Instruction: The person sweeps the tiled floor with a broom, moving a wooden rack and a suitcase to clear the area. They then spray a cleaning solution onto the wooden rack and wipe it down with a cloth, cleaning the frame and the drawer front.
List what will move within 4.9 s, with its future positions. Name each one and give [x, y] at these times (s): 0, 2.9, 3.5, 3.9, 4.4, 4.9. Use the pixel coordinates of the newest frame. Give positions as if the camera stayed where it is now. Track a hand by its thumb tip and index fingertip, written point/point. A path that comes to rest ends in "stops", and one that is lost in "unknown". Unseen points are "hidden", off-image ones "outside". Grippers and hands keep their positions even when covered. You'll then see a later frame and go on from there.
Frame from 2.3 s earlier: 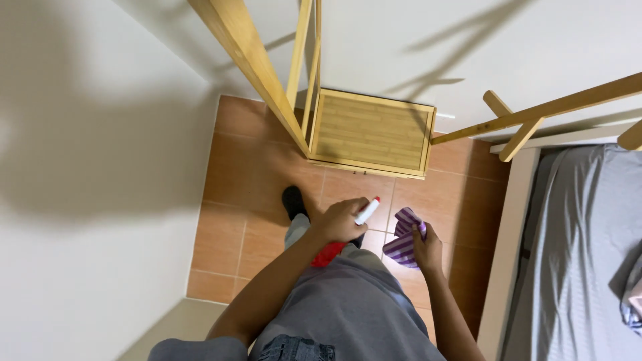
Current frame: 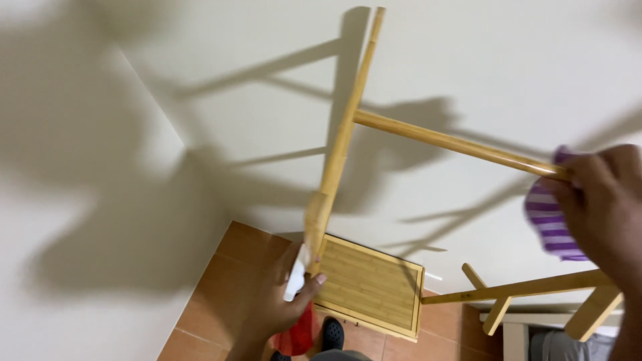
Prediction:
red spray bottle with white trigger head: [295, 306] hidden [276, 294] [283, 300] [297, 310] [302, 307]
purple striped cloth: [554, 213] [337, 157] [296, 213] [322, 196] [321, 214] [308, 236]
right hand: [545, 182]/[563, 167] [368, 122]/[374, 112] [300, 229]/[299, 222] [320, 210]/[323, 189] [334, 265]/[321, 219] [310, 261]/[313, 242]

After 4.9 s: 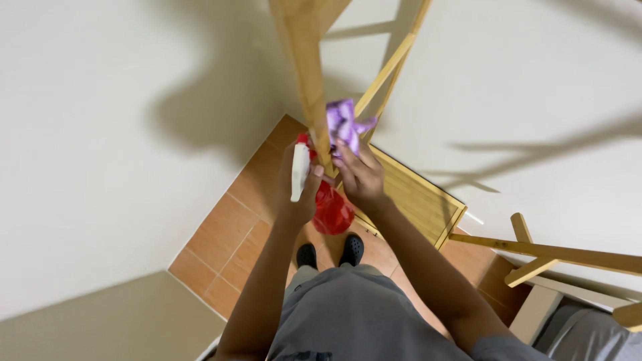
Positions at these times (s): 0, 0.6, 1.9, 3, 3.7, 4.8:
red spray bottle with white trigger head: [319, 195] [313, 188] [313, 184] [313, 184] [303, 182] hidden
purple striped cloth: [344, 126] [431, 32] [566, 61] [349, 165] [333, 166] [353, 172]
left hand: [321, 170]/[310, 142] [326, 152]/[321, 130] [328, 158]/[326, 132] [330, 156]/[330, 132] [330, 157]/[332, 132] unknown
right hand: [341, 155]/[348, 133] [420, 41]/[442, 15] [506, 30]/outside [340, 186]/[341, 166] [355, 161]/[344, 149] [371, 164]/[365, 160]

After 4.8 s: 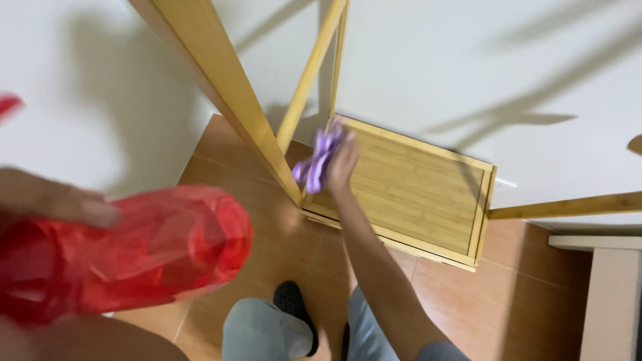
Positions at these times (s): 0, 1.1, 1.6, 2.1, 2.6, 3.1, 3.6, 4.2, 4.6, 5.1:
red spray bottle with white trigger head: hidden [307, 246] [305, 236] [306, 237] [304, 235] [307, 244] [338, 270] [334, 273] [328, 271] [325, 270]
purple striped cloth: [319, 160] [363, 198] [337, 206] [349, 201] [368, 221] [390, 225] [401, 158] [476, 212] [397, 225] [469, 245]
right hand: [345, 139]/[333, 137] [354, 203]/[359, 172] [331, 215]/[332, 184] [339, 209]/[341, 176] [355, 223]/[363, 195] [382, 227]/[385, 204] [386, 149]/[412, 140] [465, 209]/[478, 189] [366, 240]/[376, 210] [444, 238]/[462, 213]

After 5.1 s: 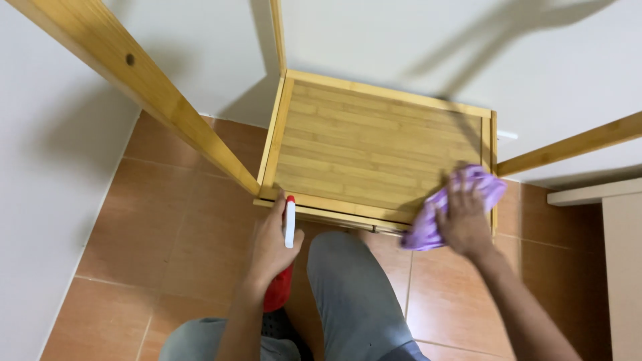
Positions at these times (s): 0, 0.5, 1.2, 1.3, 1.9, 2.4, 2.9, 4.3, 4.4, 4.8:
red spray bottle with white trigger head: [282, 263] [289, 269] [284, 268] [283, 265] [285, 268] [286, 267] [281, 260] [278, 265] [276, 263] [272, 277]
purple striped cloth: [453, 206] [295, 117] [332, 114] [387, 124] [314, 179] [281, 158] [350, 221] [419, 230] [383, 209] [293, 160]
left hand: [297, 230]/[282, 187] [298, 233]/[282, 189] [297, 239]/[282, 190] [296, 239]/[280, 189] [300, 235]/[283, 190] [298, 238]/[284, 196] [298, 233]/[293, 202] [295, 238]/[289, 199] [292, 239]/[289, 209] [286, 249]/[278, 209]
right hand: [424, 203]/[440, 169] [289, 111]/[303, 80] [329, 114]/[337, 84] [385, 118]/[399, 91] [307, 195]/[300, 162] [280, 163]/[259, 135] [343, 229]/[341, 191] [413, 228]/[414, 197] [359, 227]/[366, 189] [272, 160]/[256, 130]

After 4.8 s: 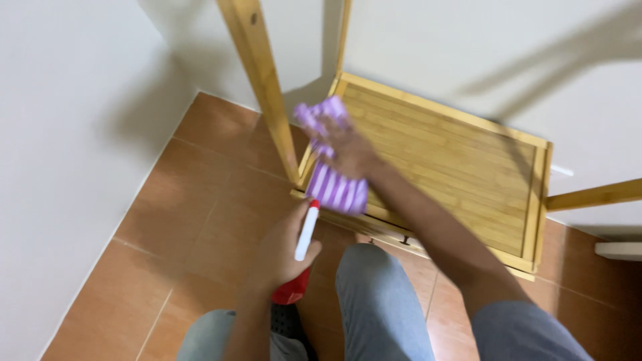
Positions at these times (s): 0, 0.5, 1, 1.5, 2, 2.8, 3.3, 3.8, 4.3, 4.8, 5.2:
red spray bottle with white trigger head: [297, 265] [304, 263] [313, 256] [312, 259] [305, 256] [270, 276] [320, 256] [339, 283] [321, 297] [301, 311] [300, 307]
purple striped cloth: [331, 158] [342, 138] [493, 231] [336, 121] [495, 222] [387, 203] [439, 230] [415, 235] [386, 242] [361, 232] [347, 213]
left hand: [314, 240]/[313, 201] [326, 243]/[321, 197] [331, 234]/[331, 190] [332, 239]/[329, 188] [327, 238]/[325, 186] [285, 257]/[290, 218] [330, 247]/[339, 217] [347, 271]/[353, 238] [322, 264]/[324, 250] [313, 280]/[315, 270] [310, 288]/[313, 273]
right hand: [312, 154]/[301, 124] [330, 131]/[334, 104] [483, 212]/[511, 186] [339, 103]/[367, 84] [479, 210]/[507, 183] [378, 245]/[371, 200] [436, 247]/[439, 214] [408, 260]/[407, 225] [403, 235]/[409, 209] [351, 263]/[343, 235] [354, 232]/[351, 215]

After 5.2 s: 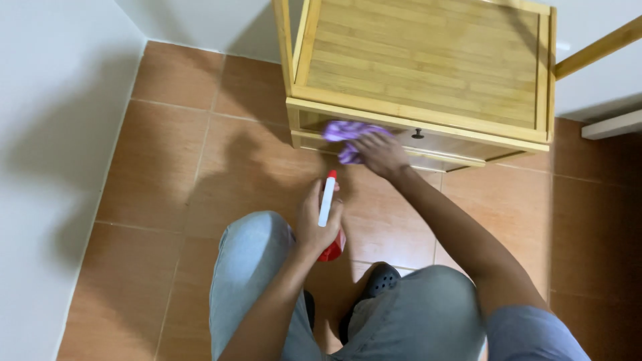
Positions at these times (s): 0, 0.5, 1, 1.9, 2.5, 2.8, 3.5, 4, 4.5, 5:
red spray bottle with white trigger head: [330, 227] [333, 227] [391, 225] [319, 189] [314, 183] [306, 180] [312, 182] [307, 184] stops
purple striped cloth: [351, 138] [341, 139] [510, 176] [392, 146] [432, 157] [323, 134] [449, 145] [294, 131] [451, 149] [292, 129]
left hand: [337, 206]/[336, 191] [339, 204]/[337, 187] [411, 202]/[406, 191] [317, 176]/[308, 151] [309, 169]/[302, 145] [299, 176]/[294, 146] [310, 174]/[305, 145] [304, 178]/[298, 149] [309, 181]/[304, 151] [311, 183]/[307, 151]
right hand: [362, 157]/[356, 140] [354, 160]/[348, 139] [497, 176]/[541, 172] [398, 147]/[422, 150] [422, 146]/[451, 147] [310, 126]/[345, 121] [313, 133]/[328, 125] [313, 133]/[319, 127] [455, 143]/[476, 144] [297, 138]/[302, 124]

